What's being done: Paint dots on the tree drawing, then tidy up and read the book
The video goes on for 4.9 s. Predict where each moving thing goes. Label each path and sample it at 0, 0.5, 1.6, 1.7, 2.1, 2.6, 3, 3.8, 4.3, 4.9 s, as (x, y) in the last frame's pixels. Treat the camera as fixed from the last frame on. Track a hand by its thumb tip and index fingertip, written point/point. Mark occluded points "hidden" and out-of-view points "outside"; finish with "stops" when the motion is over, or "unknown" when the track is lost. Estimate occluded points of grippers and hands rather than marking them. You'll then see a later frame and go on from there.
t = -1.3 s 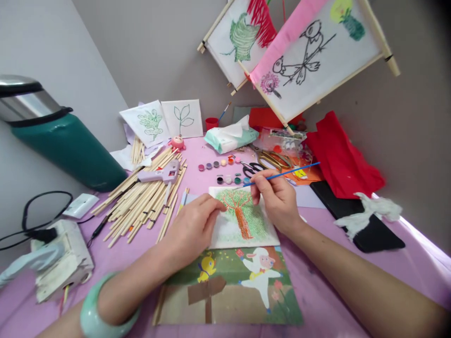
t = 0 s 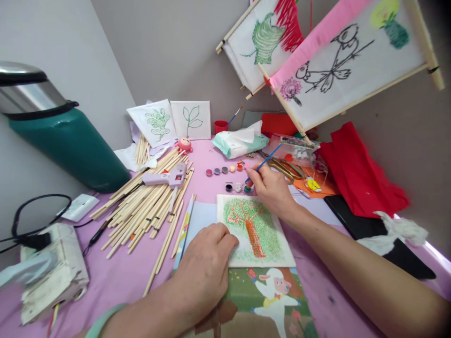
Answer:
thin blue paintbrush: (262, 164) (255, 165) (297, 226) (295, 226) (293, 228) (294, 228) (301, 227) (301, 242) (302, 243) (305, 241)
right hand: (248, 171)/(249, 177) (242, 172)/(246, 181) (273, 229)/(267, 239) (272, 230)/(267, 240) (268, 234)/(265, 242) (267, 232)/(264, 242) (272, 229)/(266, 238) (270, 243)/(262, 251) stops

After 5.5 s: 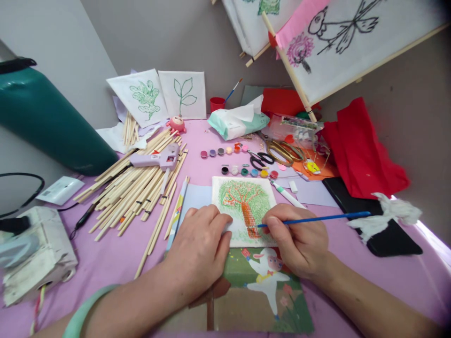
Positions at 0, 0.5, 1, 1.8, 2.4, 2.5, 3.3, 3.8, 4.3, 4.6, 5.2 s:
thin blue paintbrush: (309, 220) (301, 221) (299, 222) (301, 227) (298, 221) (306, 219) (296, 220) (306, 218) (305, 223) (305, 224) (297, 215)
right hand: (271, 218)/(266, 228) (267, 220)/(262, 230) (263, 220)/(259, 229) (264, 228)/(256, 235) (267, 224)/(259, 234) (271, 222)/(262, 230) (266, 225)/(256, 233) (274, 220)/(264, 228) (272, 225)/(264, 233) (271, 226)/(261, 234) (267, 217)/(260, 227)

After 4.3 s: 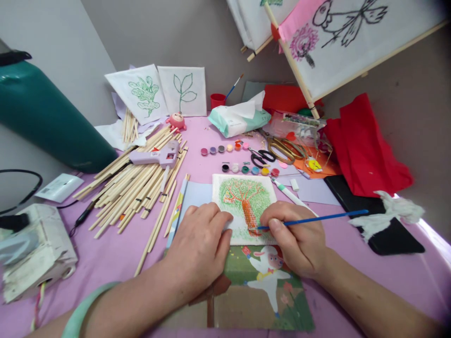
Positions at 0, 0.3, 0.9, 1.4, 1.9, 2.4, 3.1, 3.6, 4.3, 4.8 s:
thin blue paintbrush: (307, 221) (307, 222) (299, 213) (312, 231) (310, 232) (321, 208) (304, 216) (298, 216) (260, 150) (251, 153)
left hand: (227, 229)/(232, 225) (227, 229)/(232, 225) (227, 229)/(233, 225) (227, 230)/(232, 225) (227, 230)/(232, 225) (220, 221)/(232, 212) (220, 201)/(240, 207) (230, 216)/(230, 230) (228, 220)/(231, 228) (229, 222)/(233, 228)
right hand: (273, 222)/(265, 230) (272, 223)/(262, 232) (268, 215)/(261, 225) (274, 224)/(267, 234) (271, 226)/(262, 234) (283, 209)/(271, 214) (272, 219)/(259, 216) (267, 218)/(255, 214) (241, 157)/(239, 163) (236, 157)/(236, 166)

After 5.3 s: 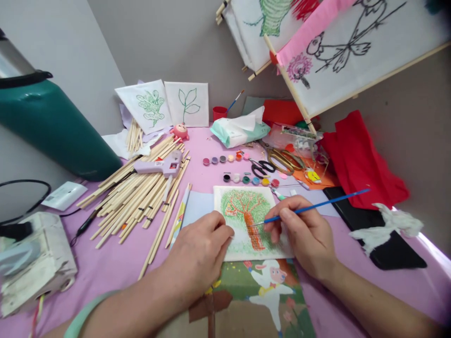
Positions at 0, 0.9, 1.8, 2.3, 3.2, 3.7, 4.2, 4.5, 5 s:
thin blue paintbrush: (310, 207) (314, 226) (326, 228) (312, 235) (299, 210) (306, 162) (266, 161) (274, 155) (271, 157)
left hand: (229, 236)/(233, 240) (228, 238)/(228, 242) (225, 220)/(233, 215) (227, 232)/(239, 215) (223, 217)/(222, 228) (226, 227)/(223, 241) (229, 236)/(231, 243) stops
right hand: (282, 209)/(276, 217) (278, 229)/(272, 235) (287, 227)/(278, 224) (275, 234)/(263, 225) (282, 206)/(278, 211) (276, 167)/(274, 172) (253, 169)/(254, 171) (258, 164)/(259, 172) (256, 164)/(257, 172)

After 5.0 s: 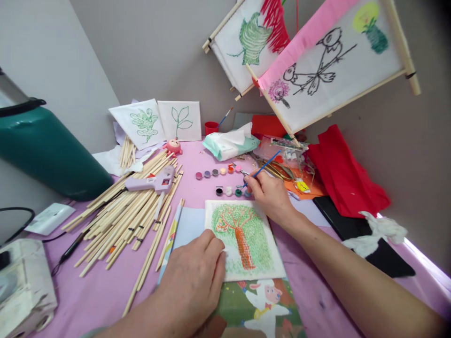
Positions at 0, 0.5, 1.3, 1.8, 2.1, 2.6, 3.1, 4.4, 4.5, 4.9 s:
thin blue paintbrush: (260, 171) (258, 174) (296, 227) (293, 241) (291, 243) (291, 244) (295, 244) (296, 244) (296, 244) (301, 232)
left hand: (222, 254)/(224, 263) (221, 253)/(224, 262) (214, 278)/(220, 266) (220, 250)/(219, 256) (220, 252)/(219, 256) (221, 252)/(219, 256) (221, 252)/(220, 256) (220, 251)/(220, 256) (221, 252)/(219, 257) (223, 248)/(223, 251)
right hand: (246, 178)/(248, 186) (246, 182)/(246, 187) (273, 232)/(269, 242) (262, 247)/(256, 254) (260, 247)/(255, 258) (259, 248)/(254, 257) (262, 249)/(255, 255) (265, 249)/(254, 249) (265, 249)/(255, 249) (272, 235)/(263, 230)

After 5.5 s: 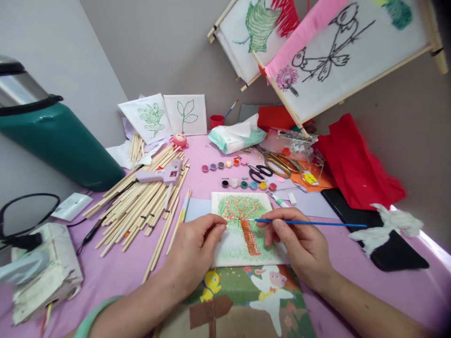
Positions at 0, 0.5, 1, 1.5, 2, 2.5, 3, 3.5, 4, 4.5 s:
thin blue paintbrush: (306, 223) (280, 198) (281, 180) (282, 180) (281, 183) (281, 185) (293, 205) (292, 224) (293, 227) (294, 228)
left hand: (221, 226)/(228, 228) (218, 226)/(226, 218) (224, 231)/(227, 234) (223, 234)/(227, 233) (223, 234)/(228, 234) (223, 234)/(227, 234) (224, 235)/(229, 235) stops
right hand: (276, 222)/(267, 220) (268, 197)/(266, 204) (263, 182)/(264, 190) (264, 179)/(261, 183) (262, 183)/(257, 183) (261, 183)/(256, 185) (274, 208)/(271, 213) (269, 227)/(268, 236) (266, 230)/(265, 239) (268, 232)/(266, 240)

